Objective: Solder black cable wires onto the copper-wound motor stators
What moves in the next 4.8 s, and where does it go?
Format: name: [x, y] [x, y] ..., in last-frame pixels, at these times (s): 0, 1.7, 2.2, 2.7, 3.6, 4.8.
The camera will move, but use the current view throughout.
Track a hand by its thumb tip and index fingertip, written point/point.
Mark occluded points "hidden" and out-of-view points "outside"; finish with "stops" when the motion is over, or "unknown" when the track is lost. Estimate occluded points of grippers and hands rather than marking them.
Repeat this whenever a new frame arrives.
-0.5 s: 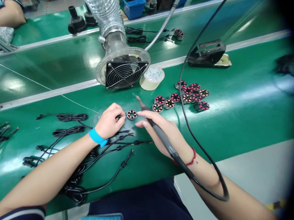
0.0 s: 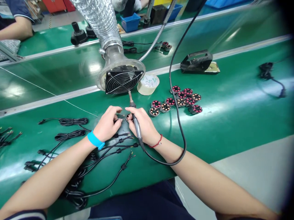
soldering iron: [136, 122] [147, 113] hidden hidden [153, 120] [145, 126]
copper-wound stator: [129, 117] [103, 104] stops
red-wound stator: hidden hidden hidden hidden [128, 116] [130, 125]
bundled black cable: [70, 135] [53, 150] [57, 150] [68, 140] stops
thin silver solder wire: [64, 101] [38, 102] [47, 99] [18, 99] [63, 90] [55, 100]
left hand: [120, 119]/[123, 115] [91, 100]/[98, 100] [100, 119]/[100, 108] [73, 89]/[63, 86] [131, 118]/[131, 109] [125, 124]/[125, 125]
right hand: [131, 120]/[124, 110] [136, 117]/[138, 108] unknown

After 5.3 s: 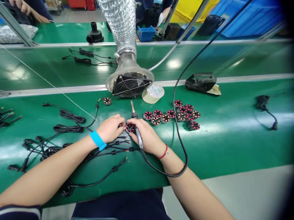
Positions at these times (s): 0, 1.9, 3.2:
soldering iron: [137, 131] [143, 126] [142, 127]
red-wound stator: [130, 128] [136, 120] [132, 125]
left hand: [123, 127]/[123, 129] [130, 119]/[123, 120] [127, 127]/[124, 131]
right hand: [132, 133]/[127, 122] [124, 128]/[133, 112] [128, 128]/[133, 115]

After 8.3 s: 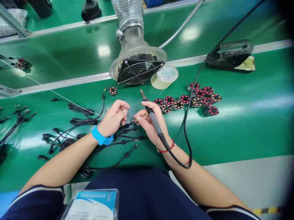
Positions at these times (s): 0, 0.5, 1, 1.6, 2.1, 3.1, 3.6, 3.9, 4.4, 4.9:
soldering iron: [153, 119] [151, 121] [152, 124] [173, 142] [181, 145] [164, 130] [148, 119] [147, 121] [149, 118] [147, 119]
red-wound stator: [137, 122] [139, 123] [138, 126] [142, 116] [142, 116] [142, 116] [140, 116] [141, 119] [143, 117] [141, 117]
thin silver solder wire: [60, 96] [73, 90] [70, 94] [81, 96] [82, 97] [82, 97] [77, 95] [76, 95] [80, 88] [78, 93]
left hand: [128, 112]/[128, 109] [134, 118]/[133, 112] [135, 122]/[133, 124] [130, 116]/[130, 120] [129, 116]/[130, 120] [130, 116]/[130, 119] [130, 115]/[130, 117] [128, 114]/[128, 115] [131, 116]/[132, 120] [127, 117]/[129, 119]
right hand: [137, 118]/[142, 106] [136, 120]/[141, 106] [137, 120]/[141, 111] [155, 132]/[157, 125] [152, 132]/[155, 126] [149, 121]/[145, 109] [139, 115]/[134, 104] [139, 120]/[135, 107] [138, 118]/[138, 105] [139, 118]/[135, 107]

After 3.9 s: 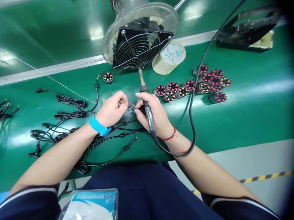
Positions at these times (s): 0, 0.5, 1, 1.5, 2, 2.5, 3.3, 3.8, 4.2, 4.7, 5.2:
soldering iron: [148, 111] [151, 108] [147, 109] [168, 110] [199, 115] [198, 116] [147, 110] [147, 109] [149, 110] stops
red-wound stator: [141, 109] [143, 107] [140, 107] [141, 104] [145, 104] [145, 104] [141, 105] [141, 105] stops
bundled black cable: [71, 101] [71, 101] [71, 101] [73, 101] [76, 100] [77, 101] [76, 100] [74, 101] stops
thin silver solder wire: [60, 83] [63, 74] [61, 81] [67, 82] [77, 89] [77, 89] [74, 87] [72, 86] [69, 86] [70, 81] [72, 75]
left hand: [126, 104]/[126, 105] [129, 107]/[130, 111] [125, 108]/[127, 110] [125, 107]/[127, 109] [125, 107]/[126, 110] [125, 106]/[127, 109] [125, 106]/[127, 109] [129, 105]/[129, 107] [128, 104]/[127, 105] [129, 106]/[128, 107] [127, 106]/[130, 110]
right hand: [138, 110]/[134, 96] [137, 109]/[137, 93] [138, 108]/[133, 95] [150, 100]/[148, 86] [164, 106]/[158, 110] [162, 107]/[158, 110] [138, 106]/[133, 94] [139, 106]/[134, 94] [137, 105]/[134, 93] stops

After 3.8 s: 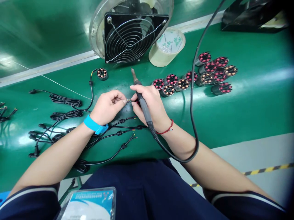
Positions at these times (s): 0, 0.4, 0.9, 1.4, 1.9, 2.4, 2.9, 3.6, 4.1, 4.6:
soldering iron: [143, 105] [145, 106] [147, 105] [147, 106] [145, 110] [146, 106] [189, 110] [189, 113] [173, 108] [144, 107]
thin silver solder wire: [62, 86] [59, 86] [58, 80] [60, 74] [60, 80] [61, 82] [68, 86] [69, 87] [68, 87] [65, 85]
right hand: [134, 102]/[129, 90] [133, 102]/[129, 89] [133, 103]/[130, 87] [134, 103]/[130, 87] [135, 106]/[127, 100] [132, 102]/[129, 89] [155, 99]/[154, 99] [155, 105]/[154, 110] [143, 102]/[143, 89] [134, 102]/[127, 92]

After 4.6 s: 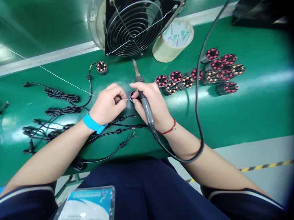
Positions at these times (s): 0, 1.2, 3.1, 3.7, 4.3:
soldering iron: [145, 105] [142, 105] [145, 102] [147, 112] [149, 111]
copper-wound stator: [102, 68] [102, 68] outside hidden hidden
red-wound stator: [134, 97] [134, 104] [87, 7] outside outside
bundled black cable: [63, 111] [63, 111] hidden [50, 64] hidden
bundled black cable: [62, 95] [56, 98] hidden [21, 68] hidden
thin silver solder wire: [60, 78] [43, 89] [5, 40] outside outside
left hand: [121, 101]/[124, 103] [125, 100]/[124, 108] [85, 15]/[76, 7] [75, 79]/[67, 74] [33, 25]/[31, 31]
right hand: [135, 99]/[128, 88] [132, 101]/[126, 91] [138, 105]/[132, 96] stops

